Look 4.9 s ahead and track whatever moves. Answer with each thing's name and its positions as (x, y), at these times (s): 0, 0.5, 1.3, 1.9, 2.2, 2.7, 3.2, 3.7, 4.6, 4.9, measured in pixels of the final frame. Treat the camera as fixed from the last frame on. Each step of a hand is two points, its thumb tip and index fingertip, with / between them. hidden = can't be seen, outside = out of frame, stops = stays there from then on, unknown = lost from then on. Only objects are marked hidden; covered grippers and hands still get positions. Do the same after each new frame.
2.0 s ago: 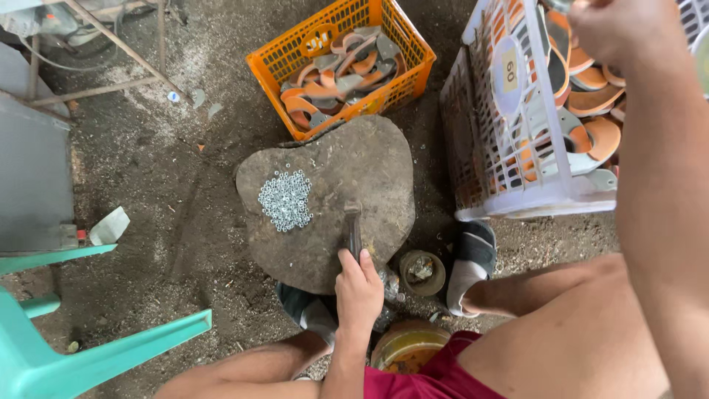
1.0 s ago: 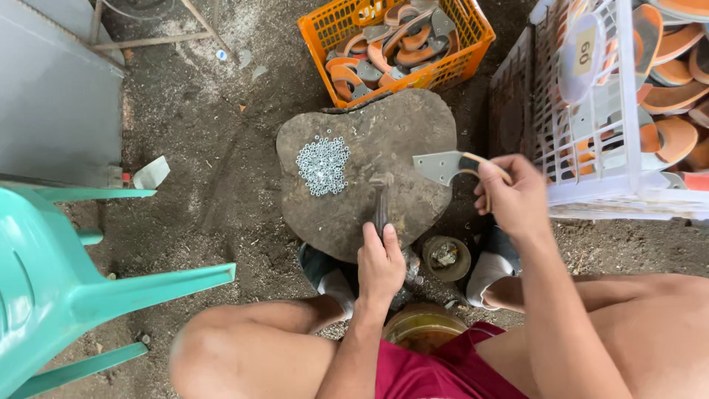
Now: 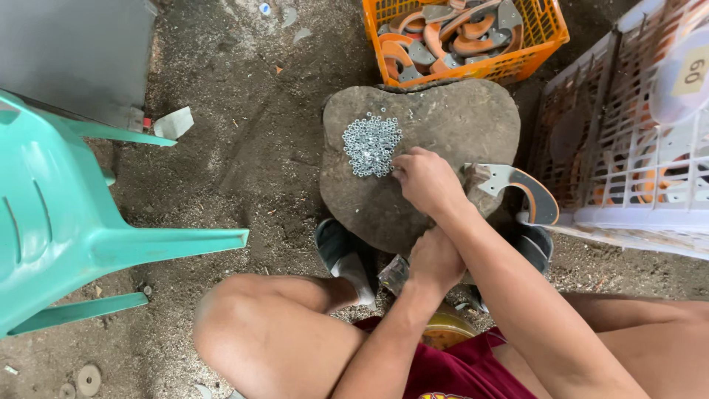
metal hammer: (468, 188) (465, 193) (461, 202) (487, 188) (500, 199) (496, 195) (465, 206) (468, 192) (459, 202) (459, 204)
curved dark gray handle with orange trim and metal plate: (517, 181) (523, 179) (501, 179) (511, 178) (516, 179) stops
left hand: (462, 243)/(456, 239) (461, 224)/(447, 221) (464, 221)/(442, 219) (487, 222)/(469, 216) (502, 218)/(485, 209) (494, 218)/(476, 209) (467, 225)/(443, 213) (464, 250)/(453, 243) (463, 224)/(440, 218) (464, 225)/(441, 220)
right hand: (396, 173)/(392, 164) (430, 170)/(431, 163) (501, 183)/(500, 169) (516, 188)/(521, 170) (518, 188)/(524, 169) (519, 188)/(522, 170) (523, 172)/(530, 157) (388, 173)/(386, 166) (524, 202)/(521, 194) (510, 269)/(507, 273)

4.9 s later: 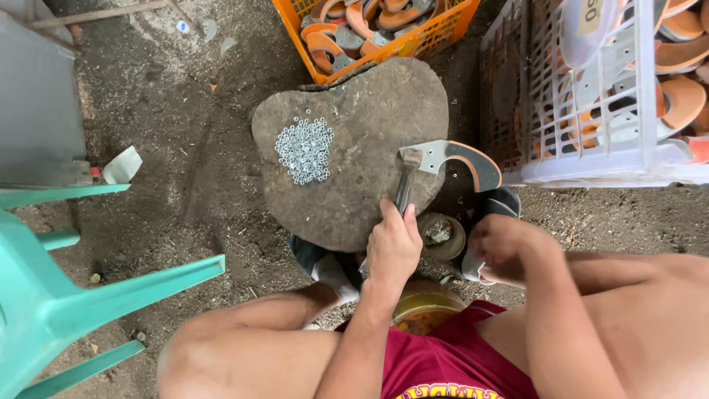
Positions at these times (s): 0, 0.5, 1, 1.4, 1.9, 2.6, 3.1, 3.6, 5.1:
metal hammer: (404, 186) (402, 184) (404, 184) (402, 185) (398, 181) (399, 185) (400, 185) (399, 186) (423, 188)
curved dark gray handle with orange trim and metal plate: (454, 152) (448, 149) (449, 151) (449, 150) (444, 148) (436, 153) (437, 154) (447, 150) (454, 141)
left hand: (412, 207)/(392, 205) (408, 205)/(390, 204) (409, 205)/(393, 208) (409, 205)/(389, 204) (405, 203)/(389, 208) (405, 206)/(387, 208) (407, 205)/(390, 206) (406, 207)/(388, 204) (430, 222)/(419, 217)
right hand: (478, 233)/(477, 237) (455, 183)/(459, 182) (452, 183)/(456, 184) (451, 181)/(455, 184) (455, 208)/(458, 208) (441, 173)/(426, 165) (442, 173)/(427, 164) (452, 161)/(456, 143) (457, 152)/(465, 132)

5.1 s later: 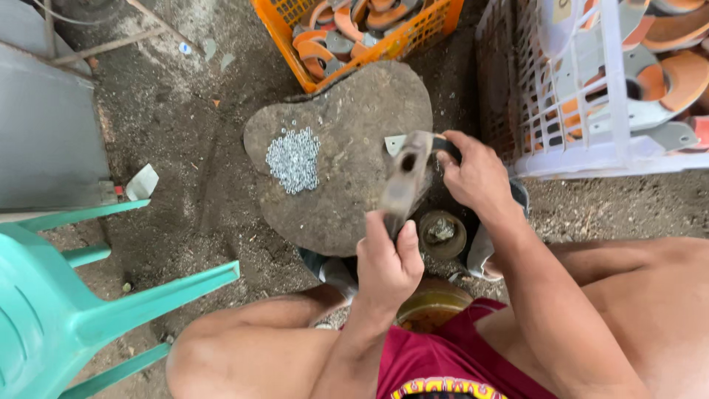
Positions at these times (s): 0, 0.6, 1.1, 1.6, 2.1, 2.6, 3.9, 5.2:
metal hammer: (401, 194) (391, 194) (402, 209) (414, 184) (410, 183) (411, 179) (408, 195) (381, 201)
curved dark gray handle with orange trim and metal plate: (438, 143) (449, 150) (476, 144) (474, 138) (470, 137) (470, 135) (473, 145) (445, 156)
left hand: (409, 227)/(399, 223) (397, 217)/(381, 212) (409, 221)/(395, 224) (419, 227)/(406, 218) (418, 228)/(400, 218) (415, 224)/(400, 220) (409, 218)/(398, 228) (391, 217)/(383, 214)
right hand: (441, 155)/(448, 133) (448, 165)/(451, 143) (340, 161)/(336, 152) (310, 160)/(306, 157) (318, 160)/(313, 156) (320, 166)/(314, 161) (409, 149)/(411, 138) (431, 159)/(446, 148)

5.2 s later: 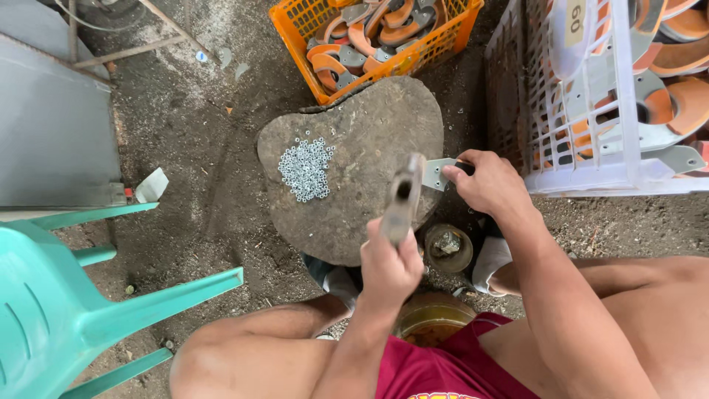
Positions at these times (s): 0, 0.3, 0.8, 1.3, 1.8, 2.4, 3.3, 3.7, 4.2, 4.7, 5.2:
metal hammer: (400, 211) (400, 199) (382, 202) (378, 214) (384, 214) (382, 212) (416, 180) (413, 189) (401, 208) stops
curved dark gray handle with orange trim and metal plate: (454, 168) (454, 171) (452, 167) (372, 44) stops
curved orange handle with gray stripe and metal plate: hidden hidden hidden hidden hidden (469, 160) (451, 174) (452, 171) (437, 176) (435, 176) (446, 176)
left hand: (410, 226)/(401, 224) (407, 231)/(394, 223) (390, 225)/(383, 227) (388, 232)/(383, 239) (394, 232)/(388, 238) (393, 230)/(389, 236) (412, 237)/(406, 235) (424, 247)/(414, 249) (407, 228)/(389, 226) stops
right hand: (446, 171)/(460, 161) (446, 169)/(460, 160) (446, 169)/(461, 160) outside (660, 59)/(627, 20) (473, 174)/(487, 159) (341, 198)/(337, 191) (318, 191)/(318, 186) (439, 176)/(436, 171) (438, 181)/(427, 170) (450, 181)/(448, 161)

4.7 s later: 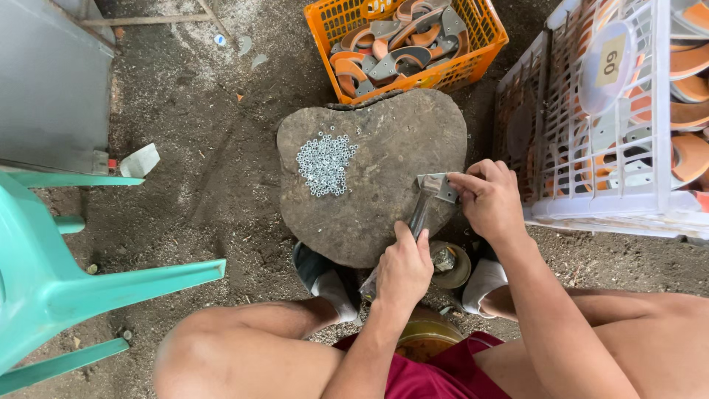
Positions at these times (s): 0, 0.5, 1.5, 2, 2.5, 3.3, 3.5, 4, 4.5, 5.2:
metal hammer: (420, 211) (421, 209) (447, 199) (424, 211) (432, 200) (428, 211) (427, 214) (424, 210) (422, 210) (444, 248)
curved orange handle with gray stripe and metal plate: (458, 185) (467, 186) (470, 178) (470, 183) (475, 184) (485, 185) (470, 186) (467, 185) (467, 183) (470, 177)
left hand: (425, 233)/(407, 233) (427, 228)/(411, 228) (450, 222)/(437, 215) (428, 232)/(407, 226) (438, 255)/(426, 250) (435, 238)/(420, 230) (432, 233)/(409, 228) (430, 231)/(409, 228) (428, 231)/(408, 229) (456, 254)/(445, 243)
right hand: (460, 190)/(451, 178) (471, 192)/(470, 173) (474, 189)/(472, 169) (463, 180)/(462, 166) (363, 195)/(348, 187) (414, 195)/(406, 180) (478, 191)/(473, 185) (464, 202)/(457, 192) (472, 194)/(471, 176) (479, 183)/(477, 167)

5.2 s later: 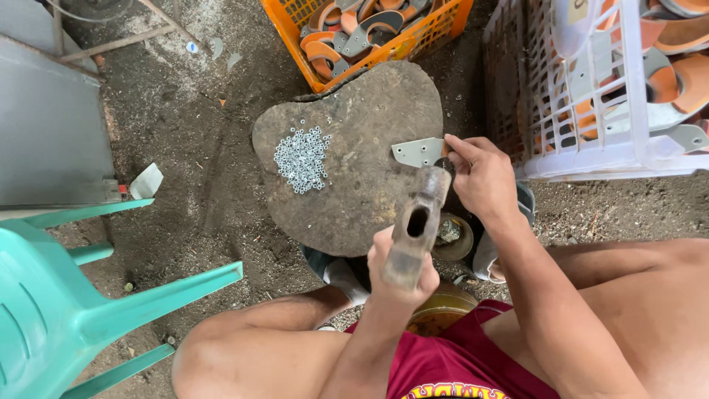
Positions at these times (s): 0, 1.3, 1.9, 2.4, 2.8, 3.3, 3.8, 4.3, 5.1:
metal hammer: (413, 233) (413, 196) (421, 187) (414, 199) (418, 199) (418, 201) (405, 202) (403, 190) (383, 229)
curved orange handle with gray stripe and metal plate: (443, 150) (453, 154) (453, 155) (433, 168) (443, 162) (446, 165) (453, 160) stops
left hand: (427, 237)/(413, 228) (418, 218)/(402, 224) (431, 236)/(416, 227) (415, 224)/(401, 230) (415, 226)/(406, 238) (419, 225)/(405, 234) (409, 224)/(396, 224) (409, 204)/(392, 207) (405, 236)/(395, 221)
right hand: (453, 154)/(449, 137) (466, 162)/(460, 144) (317, 175)/(322, 171) (377, 150)/(377, 142) (422, 160)/(419, 152) (420, 159)/(421, 148) (451, 156)/(456, 156) (452, 158)/(460, 153) (455, 157)/(463, 152)

